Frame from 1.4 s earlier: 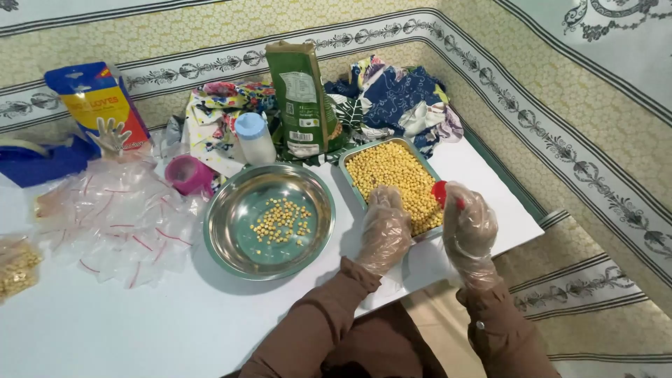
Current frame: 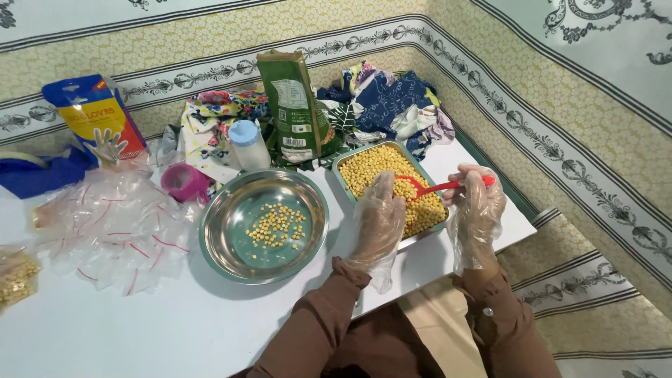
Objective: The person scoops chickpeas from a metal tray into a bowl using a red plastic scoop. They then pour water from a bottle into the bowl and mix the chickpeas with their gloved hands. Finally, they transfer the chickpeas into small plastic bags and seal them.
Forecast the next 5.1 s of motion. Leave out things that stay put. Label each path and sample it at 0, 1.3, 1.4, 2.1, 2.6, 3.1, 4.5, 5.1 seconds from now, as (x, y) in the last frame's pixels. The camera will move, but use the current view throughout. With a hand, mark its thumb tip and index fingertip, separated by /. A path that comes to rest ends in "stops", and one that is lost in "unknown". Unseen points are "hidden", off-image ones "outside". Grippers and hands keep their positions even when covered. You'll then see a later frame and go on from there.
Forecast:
red plastic scoop: (433, 189) (298, 189) (326, 179) (422, 164) (412, 187) (429, 186) (296, 192) (318, 175)
left hand: (395, 204)/(395, 192) (247, 202)/(238, 188) (273, 196)/(258, 175) (387, 204)/(368, 185) (408, 208)/(385, 181) (400, 194)/(386, 172) (232, 193)/(241, 186) (255, 186)/(246, 174)
right hand: (472, 172)/(463, 169) (318, 186)/(307, 181) (357, 172)/(348, 168) (440, 167)/(434, 162) (430, 182)/(418, 183) (455, 170)/(444, 169) (318, 172)/(309, 174) (360, 164)/(343, 164)

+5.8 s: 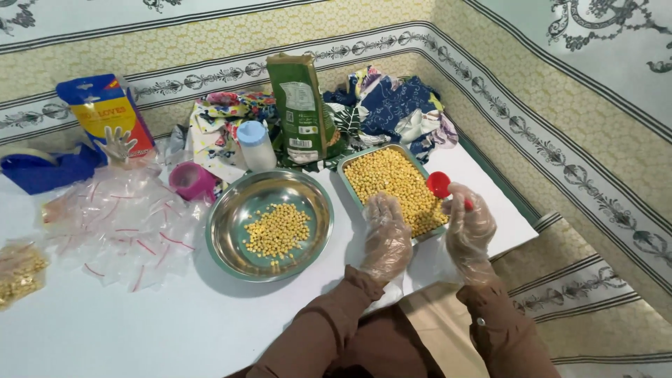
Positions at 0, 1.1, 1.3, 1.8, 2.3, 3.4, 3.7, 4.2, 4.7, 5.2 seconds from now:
red plastic scoop: (446, 189) (444, 192) (443, 190) (440, 185) (352, 185) (405, 169) (431, 175) (432, 189) (442, 189) (439, 186)
left hand: (409, 229)/(391, 199) (415, 214)/(404, 184) (412, 205)/(405, 183) (408, 198)/(395, 173) (322, 202)/(307, 183) (358, 201)/(345, 173) (391, 210)/(385, 189) (411, 188)/(408, 181) (397, 202)/(395, 195) (398, 190)/(397, 170)
right hand: (460, 192)/(451, 191) (476, 170)/(466, 169) (479, 169)/(468, 167) (481, 161)/(468, 159) (385, 159)/(373, 158) (434, 172)/(422, 174) (447, 177)/(439, 176) (457, 186)/(440, 192) (479, 172)/(468, 173) (480, 166)/(466, 166)

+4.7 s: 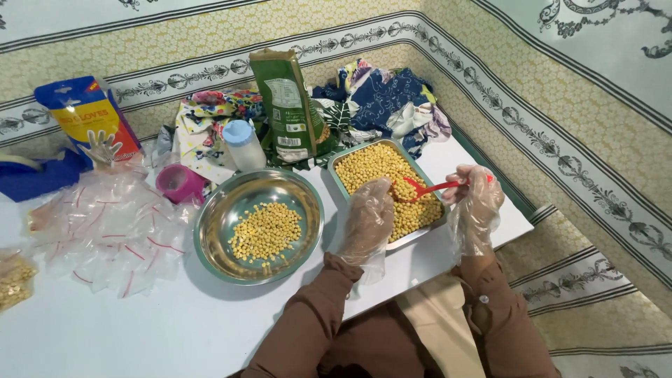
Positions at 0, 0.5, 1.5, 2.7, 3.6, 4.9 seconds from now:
red plastic scoop: (434, 188) (430, 185) (263, 206) (428, 194) (436, 188) (266, 204)
left hand: (387, 202)/(386, 195) (388, 191)/(387, 170) (228, 221)/(227, 204) (389, 222)/(383, 196) (397, 200)/(392, 178) (233, 218)/(218, 196)
right hand: (471, 169)/(460, 171) (471, 164)/(458, 164) (291, 190)/(278, 194) (436, 180)/(427, 189) (476, 164)/(463, 165) (296, 196)/(285, 198)

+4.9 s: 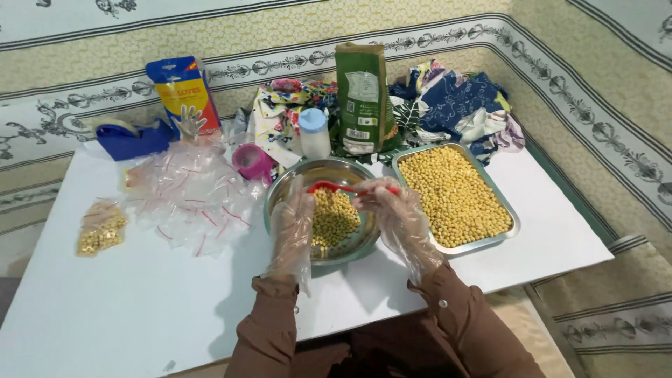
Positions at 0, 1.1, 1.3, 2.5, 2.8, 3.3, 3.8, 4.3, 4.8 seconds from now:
red plastic scoop: (346, 188) (529, 213) (516, 203) (516, 195) (513, 193) (473, 178) (349, 184) (364, 178) (479, 159)
left hand: (312, 198)/(299, 175) (472, 237)/(461, 221) (478, 224)/(475, 211) (468, 205)/(459, 196) (467, 191)/(469, 173) (432, 190)/(431, 165) (306, 186)/(301, 166) (331, 185)/(327, 167) (448, 179)/(444, 152)
right hand: (377, 184)/(364, 185) (562, 206)/(545, 205) (548, 197)/(536, 195) (558, 172)/(551, 170) (565, 171)/(552, 166) (522, 148)/(507, 146) (376, 172)/(367, 172) (380, 191)/(372, 189) (495, 173)/(483, 171)

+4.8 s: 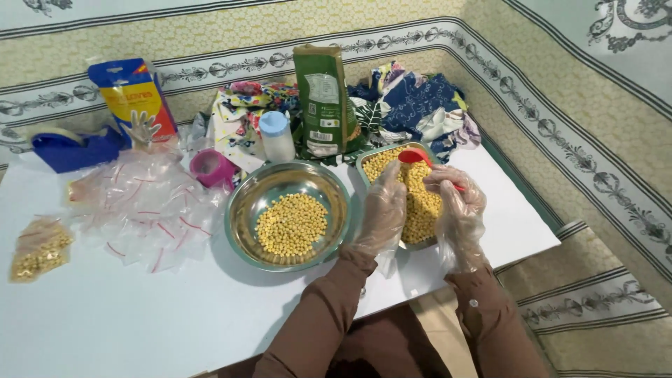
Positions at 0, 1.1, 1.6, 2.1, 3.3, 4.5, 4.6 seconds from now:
red plastic scoop: (428, 165) (415, 180) stops
plastic bottle with blue cap: (277, 139) (277, 139) (277, 139) (276, 138) (281, 153) (264, 139) (262, 136)
left hand: (402, 185)/(398, 158) (365, 184)/(356, 157) (290, 151)/(246, 109) (289, 134)/(264, 121) (254, 183)/(253, 153) (263, 148)/(242, 111) (263, 144)/(244, 111)
right hand: (444, 178)/(434, 176) (383, 178)/(378, 165) (300, 136)/(300, 119) (286, 139)/(284, 125) (255, 156)/(285, 107) (257, 111)/(258, 120) (259, 111)/(260, 121)

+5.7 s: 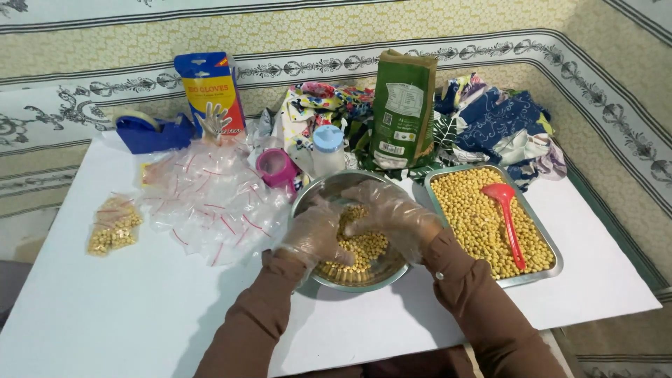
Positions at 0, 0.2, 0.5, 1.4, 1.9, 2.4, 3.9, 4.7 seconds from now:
portion of yellow chickpeas: (358, 245) (352, 236) (352, 249) (351, 247) (351, 249) (349, 243) (346, 247) (345, 254)
left hand: (361, 268)/(331, 222) (363, 266)/(333, 216) (347, 238)/(338, 222) (365, 278)/(347, 213) (335, 229)/(337, 232) (340, 215)/(330, 203) (339, 237)/(341, 215) (340, 225)/(350, 222)
right hand: (345, 235)/(346, 201) (354, 275)/(352, 212) (341, 238)/(345, 214) (337, 265)/(359, 217) (363, 252)/(346, 222) (332, 205)/(337, 214) (332, 227)/(340, 207) (345, 237)/(334, 218)

